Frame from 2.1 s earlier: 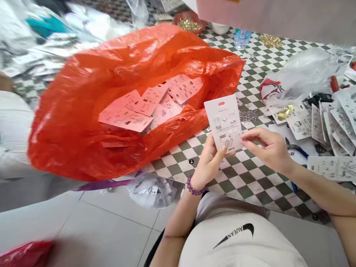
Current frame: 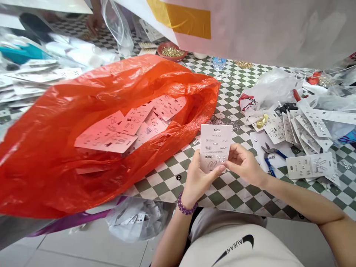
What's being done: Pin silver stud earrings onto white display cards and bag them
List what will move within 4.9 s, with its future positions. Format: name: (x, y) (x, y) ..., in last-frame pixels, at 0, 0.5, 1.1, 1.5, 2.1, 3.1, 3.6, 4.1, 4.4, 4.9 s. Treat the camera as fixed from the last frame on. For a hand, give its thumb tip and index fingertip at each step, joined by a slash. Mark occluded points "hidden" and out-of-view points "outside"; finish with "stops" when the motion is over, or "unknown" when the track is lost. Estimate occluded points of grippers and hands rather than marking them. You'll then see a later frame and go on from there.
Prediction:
white earring display card: (215, 148) (214, 146) (209, 130) (204, 137) (202, 113) (202, 125) (203, 128) stops
left hand: (224, 163)/(213, 149) (222, 160)/(209, 146) (219, 146)/(207, 131) (208, 143)/(204, 145) (206, 123)/(201, 121) (207, 131)/(205, 130) (208, 136)/(207, 130) (209, 136)/(210, 130) stops
right hand: (222, 162)/(222, 153) (226, 164)/(220, 155) (222, 166)/(217, 164) (233, 171)/(225, 167) (240, 149)/(236, 146) (226, 130)/(221, 130) (242, 128)/(239, 125) (233, 131)/(229, 128) (238, 126)/(235, 126) (238, 128)/(233, 126)

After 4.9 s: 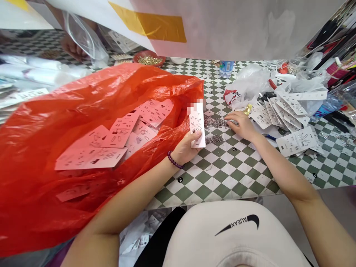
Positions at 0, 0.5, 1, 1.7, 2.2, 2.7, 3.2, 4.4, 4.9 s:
white earring display card: (197, 126) (197, 127) (202, 127) (211, 145) (208, 138) (209, 144) (214, 150) (217, 148) (218, 151)
left hand: (203, 133)/(204, 128) (204, 131)/(202, 129) (207, 137)/(207, 133) (213, 156)/(212, 152) (209, 149)/(208, 145) (212, 156)/(210, 153) (216, 159)/(216, 156) (221, 159)/(219, 161) (223, 160)/(225, 161)
right hand: (227, 122)/(222, 120) (220, 127)/(217, 125) (218, 126)/(214, 129) (222, 155)/(218, 158) (227, 149)/(225, 151) (226, 153)/(225, 155) (221, 165)/(220, 167) (225, 166)/(222, 165) (224, 168)/(222, 166)

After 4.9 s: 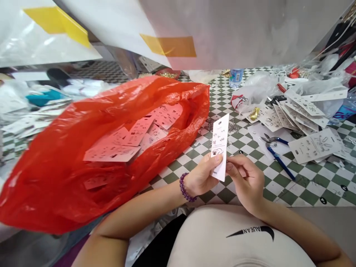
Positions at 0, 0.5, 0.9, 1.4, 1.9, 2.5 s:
left hand: (223, 155)/(227, 158) (225, 157)/(229, 157) (225, 154)/(228, 157) (225, 161)/(229, 162) (227, 161)/(230, 158) (228, 163)/(228, 165)
right hand: (226, 166)/(224, 162) (227, 164)/(225, 163) (227, 161)/(224, 159) (227, 166)/(225, 166) (228, 166)/(226, 165) (227, 168)/(225, 171)

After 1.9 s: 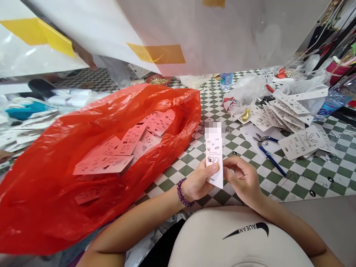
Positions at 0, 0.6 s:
left hand: (219, 166)/(223, 162) (220, 167)/(221, 169)

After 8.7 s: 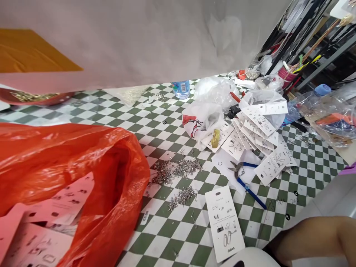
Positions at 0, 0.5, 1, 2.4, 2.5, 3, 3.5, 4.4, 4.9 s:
white earring display card: (225, 222) (225, 222) (225, 222) (155, 194) (152, 194) (155, 195) (159, 197) (177, 190) (186, 188)

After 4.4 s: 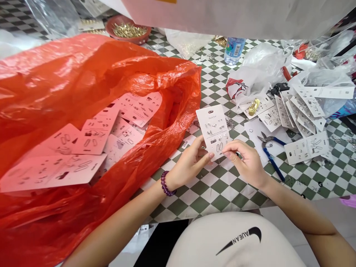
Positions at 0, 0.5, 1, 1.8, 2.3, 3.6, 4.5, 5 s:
white earring display card: (214, 131) (221, 133) (223, 133) (217, 137) (219, 138) (220, 142) stops
left hand: (215, 153)/(213, 136) (218, 156)/(221, 144) (217, 158)/(223, 146) (211, 148)/(213, 142) (213, 149)/(214, 145) (214, 151)/(215, 145) (214, 153)/(215, 149) (215, 153)/(215, 150)
right hand: (226, 152)/(222, 154) (222, 155)/(222, 148) (221, 154)/(225, 150) (226, 149)/(226, 143) (228, 153)/(227, 148) (227, 152)/(225, 151) stops

